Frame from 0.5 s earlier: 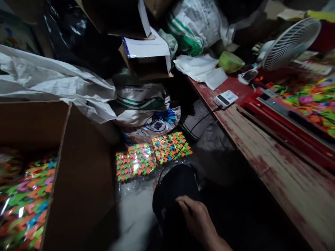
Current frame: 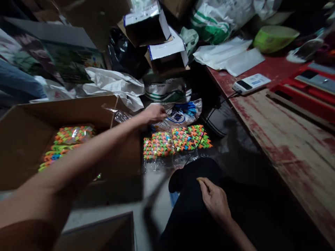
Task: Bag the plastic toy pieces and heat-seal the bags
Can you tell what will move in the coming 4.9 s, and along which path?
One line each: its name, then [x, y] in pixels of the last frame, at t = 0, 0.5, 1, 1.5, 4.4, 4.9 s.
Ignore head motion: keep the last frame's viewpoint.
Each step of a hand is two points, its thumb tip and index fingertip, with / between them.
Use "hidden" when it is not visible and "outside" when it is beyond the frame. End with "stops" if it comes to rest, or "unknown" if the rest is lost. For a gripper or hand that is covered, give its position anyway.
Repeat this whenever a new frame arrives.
clear bag of colorful toy watches: [159, 146] [159, 146] [165, 142] [140, 147] hidden hidden
right hand: [200, 181]/[194, 181] [215, 185]/[208, 183] [209, 183]/[204, 182] [194, 152]/[193, 131] unknown

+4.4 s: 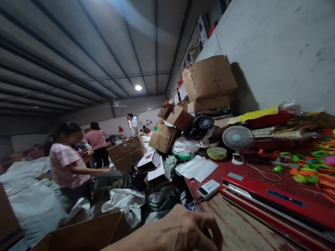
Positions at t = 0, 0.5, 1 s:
left hand: outside [209, 225]/[206, 200] [259, 241]/outside

